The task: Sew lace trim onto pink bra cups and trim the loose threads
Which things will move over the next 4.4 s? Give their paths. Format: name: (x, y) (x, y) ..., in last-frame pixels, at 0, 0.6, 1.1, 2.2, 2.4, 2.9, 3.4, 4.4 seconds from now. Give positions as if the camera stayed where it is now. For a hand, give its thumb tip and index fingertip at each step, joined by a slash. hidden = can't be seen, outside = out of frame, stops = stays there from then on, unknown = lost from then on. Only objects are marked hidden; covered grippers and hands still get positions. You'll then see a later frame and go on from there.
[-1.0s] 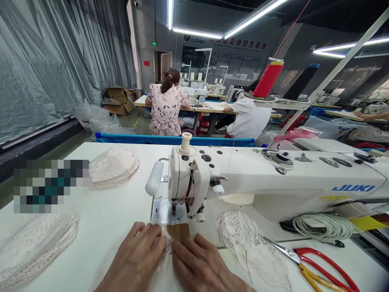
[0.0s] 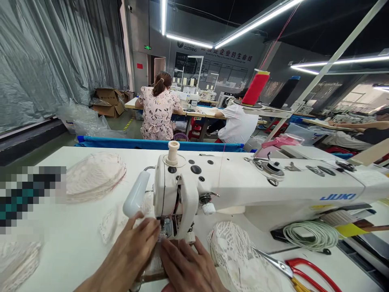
pale lace cup piece with trim: (128, 221) (127, 220) (124, 213) hidden hidden hidden hidden hidden
right hand: outside/(161, 249) (162, 286)/(161, 249) (158, 284)/(161, 246) unknown

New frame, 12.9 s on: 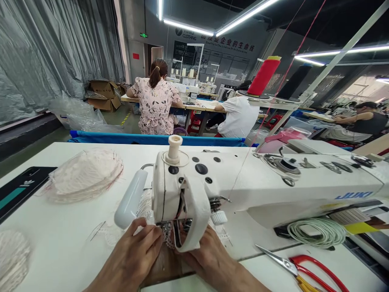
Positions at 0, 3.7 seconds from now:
left hand: (159, 241)/(167, 244) (157, 240)/(160, 252)
right hand: (178, 245)/(179, 250) (171, 245)/(174, 240)

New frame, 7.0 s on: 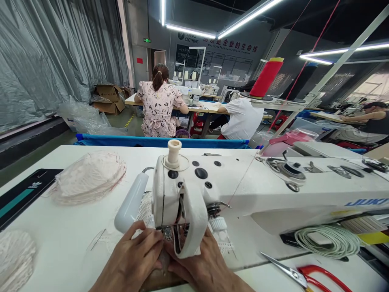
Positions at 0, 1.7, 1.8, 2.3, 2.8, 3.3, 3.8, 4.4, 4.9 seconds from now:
pale lace cup piece with trim: (149, 225) outside outside (166, 273) (166, 258) (167, 258) (166, 256) (168, 252) (164, 233)
left hand: (164, 252)/(160, 255) outside/(157, 289) (153, 286)/(157, 270) (157, 268)/(165, 258) (153, 258)/(164, 244) (155, 264)/(167, 251) (157, 263)/(167, 251) (160, 262)/(169, 247) (160, 246)/(168, 235)
right hand: (167, 261)/(170, 248) outside/(180, 285) (190, 253)/(188, 251) (165, 272)/(174, 259) (165, 281)/(183, 252) (176, 271)/(176, 281) (174, 274)/(174, 282) outside/(174, 257) outside/(169, 237)

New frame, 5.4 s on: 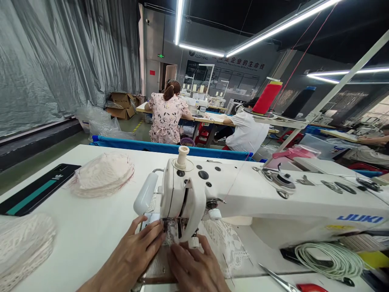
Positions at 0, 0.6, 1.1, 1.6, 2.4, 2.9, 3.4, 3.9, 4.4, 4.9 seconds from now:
pale lace cup piece with trim: (170, 232) (166, 231) outside hidden hidden hidden outside hidden hidden hidden
pale lace cup piece with mesh: (225, 243) (225, 243) (225, 243) (225, 243) (225, 243) (239, 291) outside hidden hidden hidden
left hand: (159, 245)/(166, 239) (151, 247)/(165, 238) outside unknown
right hand: outside/(170, 258) (171, 248)/(175, 244) outside unknown

